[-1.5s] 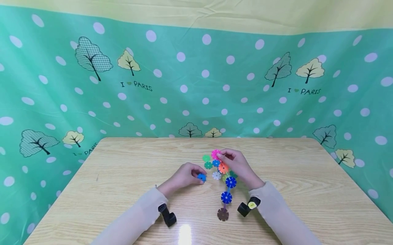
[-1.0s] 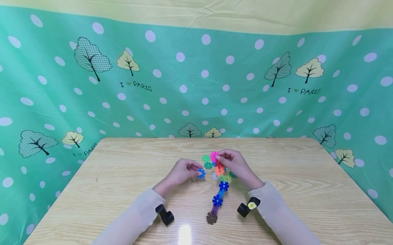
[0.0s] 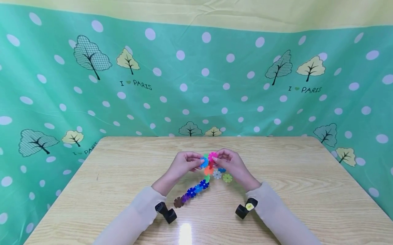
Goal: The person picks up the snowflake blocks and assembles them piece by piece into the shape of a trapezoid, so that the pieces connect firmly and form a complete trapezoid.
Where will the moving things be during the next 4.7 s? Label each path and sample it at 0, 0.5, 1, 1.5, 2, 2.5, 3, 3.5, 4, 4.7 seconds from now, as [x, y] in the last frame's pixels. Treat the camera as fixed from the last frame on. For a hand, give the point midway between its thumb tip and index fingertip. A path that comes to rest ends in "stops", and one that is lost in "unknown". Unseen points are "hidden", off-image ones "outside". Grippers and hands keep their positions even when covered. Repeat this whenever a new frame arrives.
multicolored snowflake block chain: [209, 171] [206, 172] [201, 174] [200, 175] [201, 175] [204, 176] [209, 175] [218, 180] stops
blue snowflake block: [204, 163] [205, 163] [203, 169] [203, 169] [205, 167] [207, 168] [212, 166] [221, 172] stops
left hand: [201, 161] [203, 161] [203, 165] [203, 164] [201, 163] [201, 162] [197, 158] [201, 162] [206, 165] [207, 168]
right hand: [211, 159] [211, 160] [209, 169] [209, 169] [206, 167] [204, 170] [210, 169] [218, 173] stops

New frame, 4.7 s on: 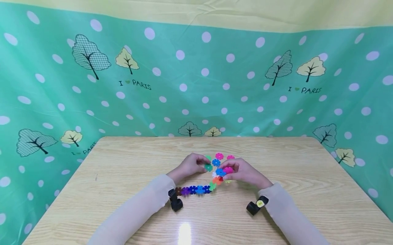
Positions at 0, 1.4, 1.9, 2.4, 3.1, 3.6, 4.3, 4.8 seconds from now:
multicolored snowflake block chain: [217, 180] [216, 180] [215, 175] [214, 173] [214, 173] [215, 173] [213, 174] [214, 178]
blue snowflake block: [220, 172] [219, 171] [216, 166] [216, 164] [215, 164] [217, 165] [215, 166] hidden
dark green snowflake block: [208, 167] [203, 172] [200, 166] [204, 164] [207, 164] [210, 165] [210, 166] [212, 169]
left hand: [207, 168] [201, 173] [196, 167] [201, 167] [204, 166] stops
right hand: [218, 174] [216, 174] [214, 168] [213, 167] [214, 167] [216, 167] [213, 165] [213, 169]

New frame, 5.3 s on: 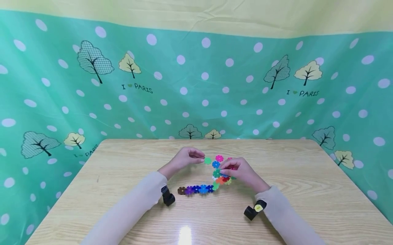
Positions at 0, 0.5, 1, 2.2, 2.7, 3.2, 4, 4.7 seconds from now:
light green snowflake block: [208, 161] [208, 161] [207, 163] [197, 168] [202, 172] [205, 172] [207, 174] [208, 174]
left hand: [201, 160] [206, 161] [206, 163] [197, 169] [202, 173] [205, 172] [207, 175] [208, 175]

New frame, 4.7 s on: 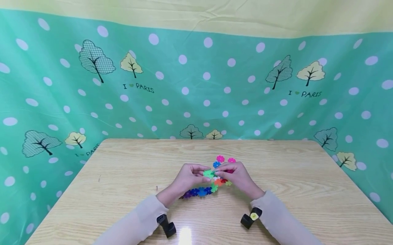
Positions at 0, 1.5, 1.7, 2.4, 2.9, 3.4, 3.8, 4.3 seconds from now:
multicolored snowflake block chain: [219, 182] [221, 183] [223, 182] [229, 182] [232, 183] [232, 183] [232, 183] [228, 183]
light green snowflake block: [209, 174] [210, 173] [212, 173] [219, 175] [223, 177] [222, 176] [223, 176] [218, 174]
right hand: [213, 173] [213, 174] [215, 174] [222, 174] [225, 176] [225, 176] [225, 175] [222, 173]

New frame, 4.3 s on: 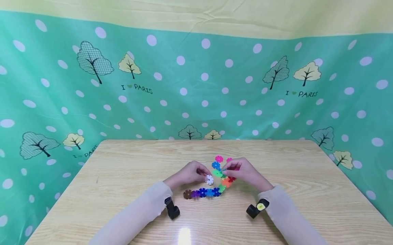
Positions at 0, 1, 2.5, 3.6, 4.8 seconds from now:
white snowflake block: [209, 180] [201, 168] [204, 168] stops
left hand: [207, 180] [196, 168] [200, 168] stops

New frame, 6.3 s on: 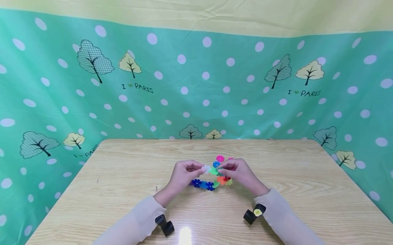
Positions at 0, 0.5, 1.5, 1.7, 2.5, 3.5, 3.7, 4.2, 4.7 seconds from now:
multicolored snowflake block chain: [222, 180] [225, 191] [227, 193] [231, 191] [233, 193] stops
light green snowflake block: [214, 171] [220, 178] [223, 178] [227, 175] [228, 179] stops
white snowflake block: [207, 169] [212, 173] [216, 174] [220, 171] [222, 175] stops
blue snowflake block: [216, 165] [216, 165] [216, 165] [216, 165] [216, 165] [216, 167] [215, 167] [212, 168] [202, 169]
left hand: [202, 171] [207, 173] [207, 168] [201, 162] [208, 163] [215, 168] [215, 168] [213, 170] [203, 172]
right hand: [216, 172] [214, 174] [217, 174] [220, 172] [223, 175] stops

